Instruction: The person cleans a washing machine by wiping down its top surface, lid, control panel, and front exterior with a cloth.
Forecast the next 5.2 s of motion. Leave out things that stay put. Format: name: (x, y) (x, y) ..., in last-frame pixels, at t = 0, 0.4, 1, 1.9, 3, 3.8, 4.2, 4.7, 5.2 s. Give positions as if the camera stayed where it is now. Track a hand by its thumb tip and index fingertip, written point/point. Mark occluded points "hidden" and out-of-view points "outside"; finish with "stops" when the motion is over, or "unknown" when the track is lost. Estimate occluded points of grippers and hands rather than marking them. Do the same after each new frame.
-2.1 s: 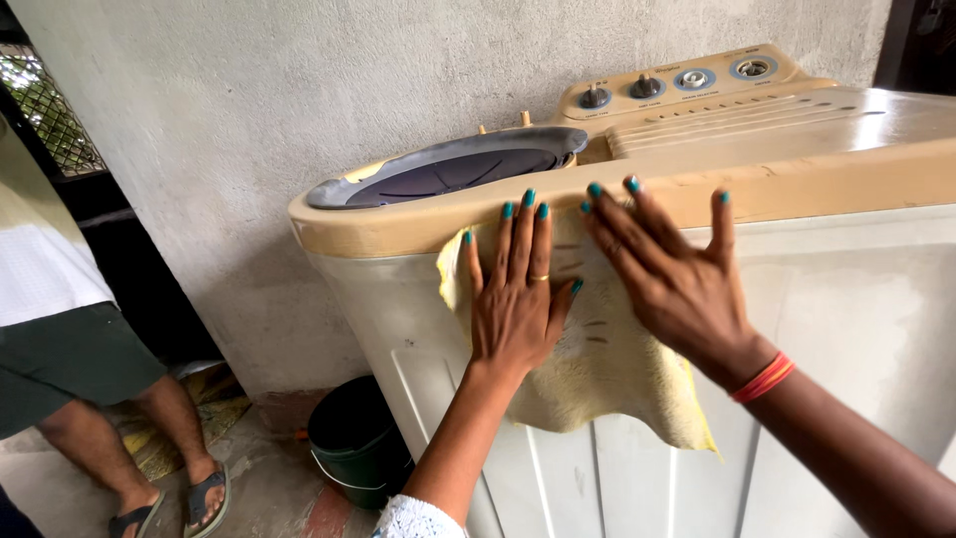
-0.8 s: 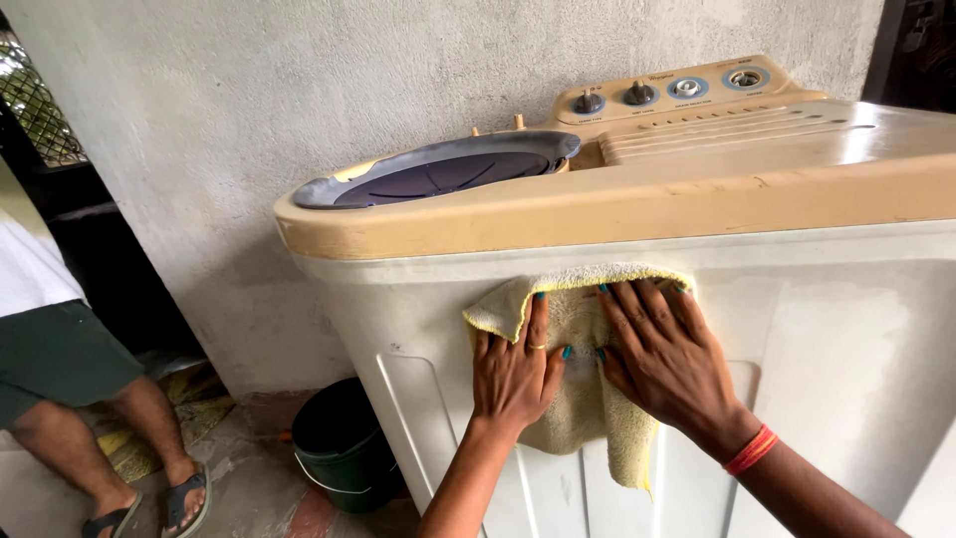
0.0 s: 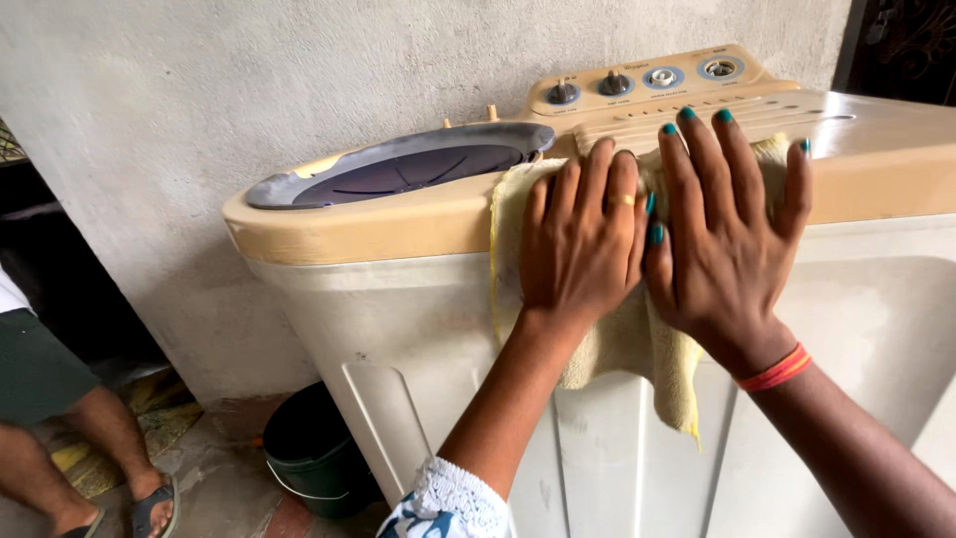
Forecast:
yellow cleaning cloth: (635, 269) (639, 311) (672, 311) (794, 338) (931, 287) (882, 450) (909, 372) (780, 316) (709, 361)
left hand: (642, 200)/(621, 155) (642, 290)/(642, 231) (682, 297)/(675, 216) (817, 333)/(828, 258) (945, 265)/outside (816, 434)/(907, 390) (861, 374)/(930, 294) (733, 294)/(754, 227) (678, 339)/(708, 296)
right hand: (663, 225)/(681, 136) (653, 319)/(676, 250) (685, 306)/(704, 232) (811, 331)/(869, 255) (955, 274)/outside (895, 445)/outside (950, 354)/outside (799, 295)/(889, 220) (705, 345)/(745, 290)

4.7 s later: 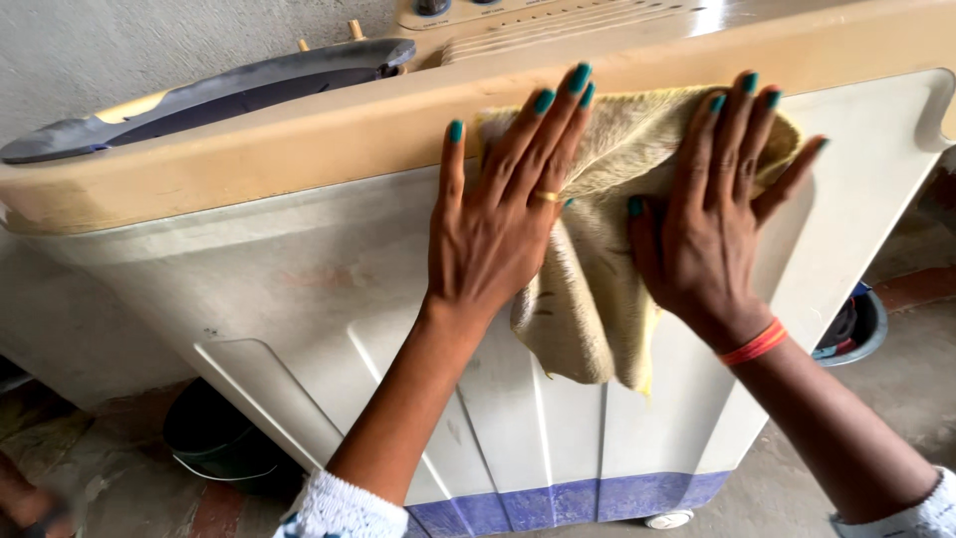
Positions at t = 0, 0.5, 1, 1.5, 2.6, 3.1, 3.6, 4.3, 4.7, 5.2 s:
yellow cleaning cloth: (620, 217) (563, 272) (556, 308) (524, 319) (438, 335) (423, 340) (351, 276) (333, 330) (327, 320) (304, 292)
left hand: (581, 198)/(581, 115) (530, 252)/(556, 202) (525, 295)/(542, 252) (469, 303)/(508, 271) (393, 319)/(383, 283) (379, 327)/(383, 282) (270, 271)/(248, 220) (301, 322)/(287, 292) (298, 329)/(264, 283) (288, 284)/(233, 240)
right hand: (640, 193)/(720, 99) (563, 256)/(598, 193) (555, 300)/(578, 249) (530, 300)/(541, 243) (406, 317)/(396, 258) (405, 317)/(388, 260) (302, 254)/(263, 188) (295, 317)/(259, 262) (282, 312)/(246, 255) (261, 278)/(211, 224)

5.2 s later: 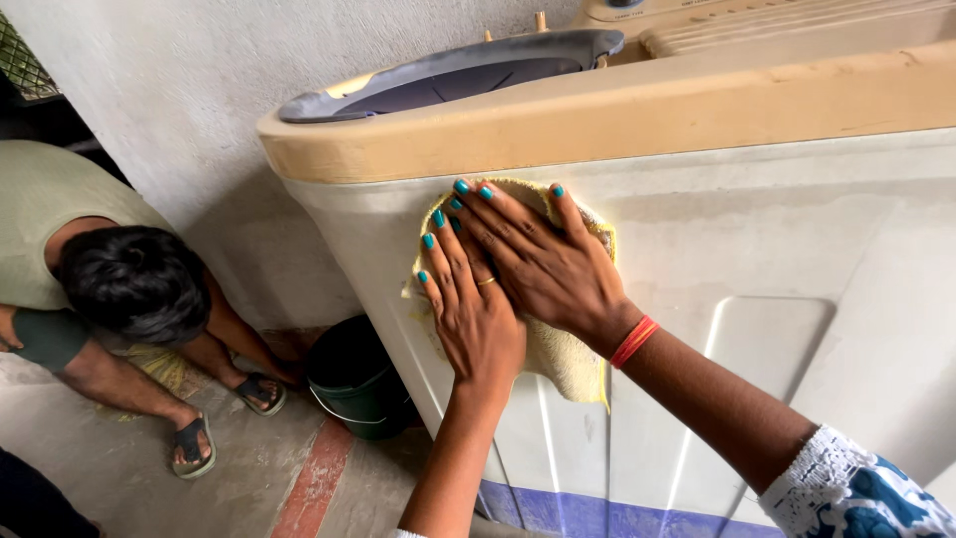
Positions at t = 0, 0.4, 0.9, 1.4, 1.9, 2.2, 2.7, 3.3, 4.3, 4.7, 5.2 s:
yellow cleaning cloth: (520, 284) (528, 352) (587, 354) (619, 306) (615, 364) (625, 405) (644, 365) (665, 334) (698, 353) (737, 231) (701, 221)
left hand: (497, 275)/(461, 226) (502, 349)/(475, 303) (565, 345)/(528, 291) (614, 285)/(587, 230) (620, 353)/(602, 304) (628, 406)/(608, 356) (648, 357)/(618, 300) (672, 326)/(663, 274) (695, 355)/(678, 287) (706, 218)/(687, 105) (659, 133)/(631, 94)
right hand: (483, 265)/(455, 207) (503, 341)/(477, 292) (573, 343)/(550, 291) (627, 285)/(617, 229) (628, 351)/(625, 304) (632, 407)/(629, 359) (654, 353)/(639, 301) (686, 317)/(693, 265) (706, 317)/(700, 266) (714, 162)/(736, 49) (680, 101)/(724, 121)

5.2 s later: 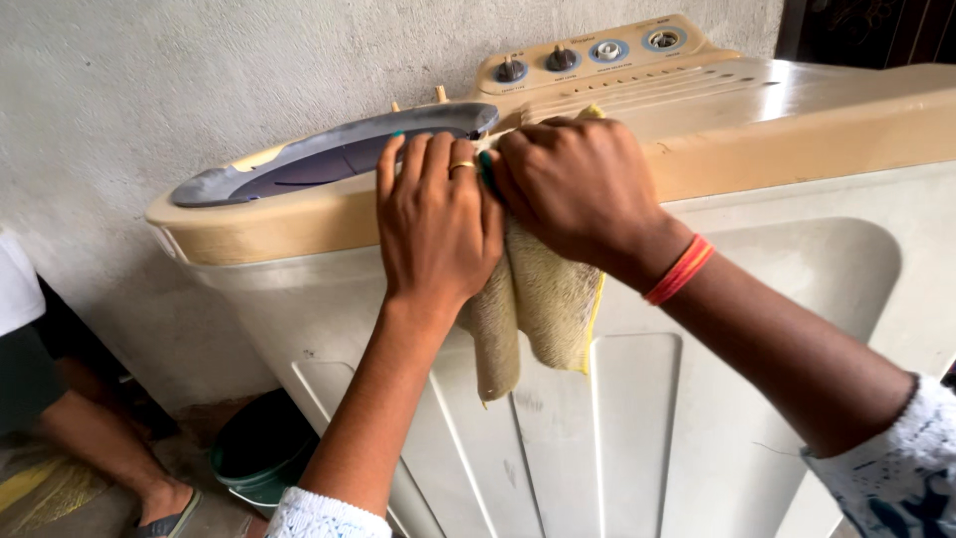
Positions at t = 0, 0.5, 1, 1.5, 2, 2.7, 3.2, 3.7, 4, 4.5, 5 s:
yellow cleaning cloth: (530, 254) (669, 223) (704, 225) (688, 222) (693, 228) (712, 118) (695, 158) (737, 187) (740, 182) (734, 183) (735, 174)
left hand: (487, 186)/(466, 155) (667, 113)/(626, 159) (653, 116)/(632, 106) (650, 108)/(627, 107) (657, 105)/(616, 97) (696, 48)/(637, 27) (682, 134)/(627, 108) (713, 185)/(652, 159) (716, 178)/(653, 148) (716, 187)/(654, 158) (619, 187)/(638, 141)
right hand: (495, 162)/(535, 176) (690, 111)/(733, 131) (681, 94)/(675, 103) (673, 92)/(676, 109) (686, 121)/(670, 115) (682, 42)/(710, 24) (693, 108)/(700, 80) (726, 140)/(726, 115) (728, 146)/(724, 120) (734, 143)/(726, 116) (737, 133)/(738, 127)

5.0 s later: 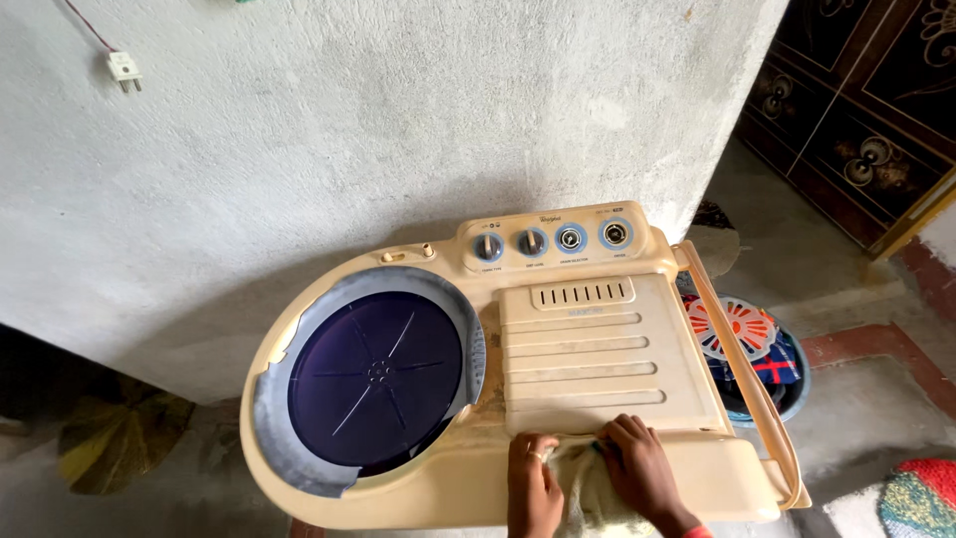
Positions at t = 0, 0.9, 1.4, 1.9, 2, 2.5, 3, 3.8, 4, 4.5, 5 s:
yellow cleaning cloth: (590, 490) (578, 428) (566, 391) (579, 426) (578, 436) (544, 454) (503, 459) (571, 459) (602, 453) (648, 441) (611, 442)
left hand: (538, 473)/(550, 444) (568, 420)/(547, 379) (554, 377)/(533, 345) (562, 423)/(541, 381) (565, 441)/(539, 395) (529, 478)/(506, 423) (487, 487)/(466, 438) (567, 479)/(541, 431) (604, 477)/(577, 427) (646, 466)/(623, 413) (605, 474)/(591, 424)
right hand: (602, 442)/(604, 433) (575, 417)/(580, 370) (559, 375)/(561, 334) (572, 416)/(572, 369) (573, 433)/(574, 384) (537, 469)/(543, 419) (494, 476)/(495, 428) (573, 478)/(567, 432) (608, 475)/(604, 428) (654, 458)/(654, 410) (611, 466)/(619, 415)

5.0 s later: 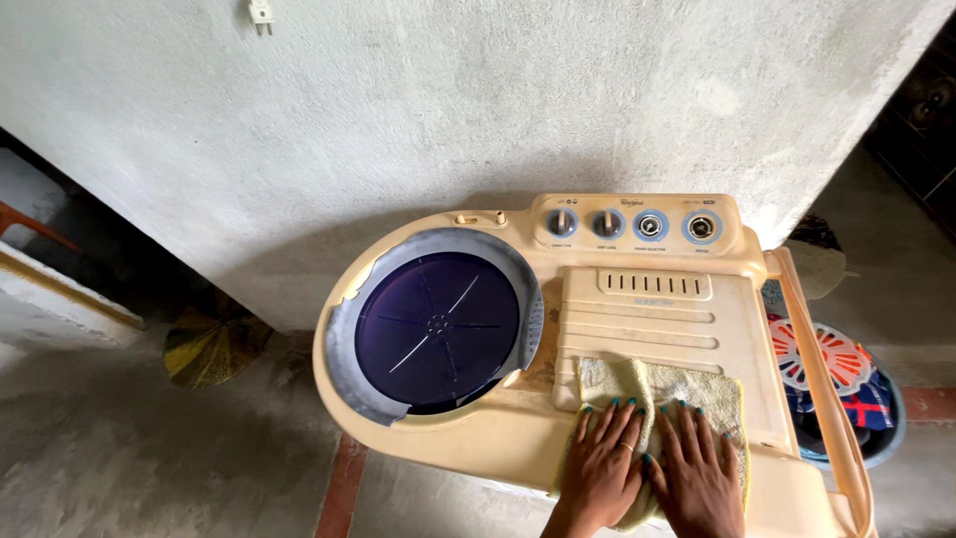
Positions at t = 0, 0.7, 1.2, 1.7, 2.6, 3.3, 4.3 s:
yellow cleaning cloth: (653, 433) (556, 419) (493, 414) (481, 419) (542, 426) (610, 450) (746, 472)
left hand: (641, 463)/(635, 411) (536, 450)/(526, 400) (473, 436)/(461, 393) (471, 436)/(453, 401) (534, 447)/(508, 404) (610, 450)/(578, 413) (746, 486)/(705, 434)
right hand: (649, 457)/(667, 408) (541, 445)/(553, 398) (479, 436)/(491, 393) (483, 448)/(489, 398) (550, 460)/(544, 410) (630, 474)/(623, 424) (780, 509)/(768, 451)

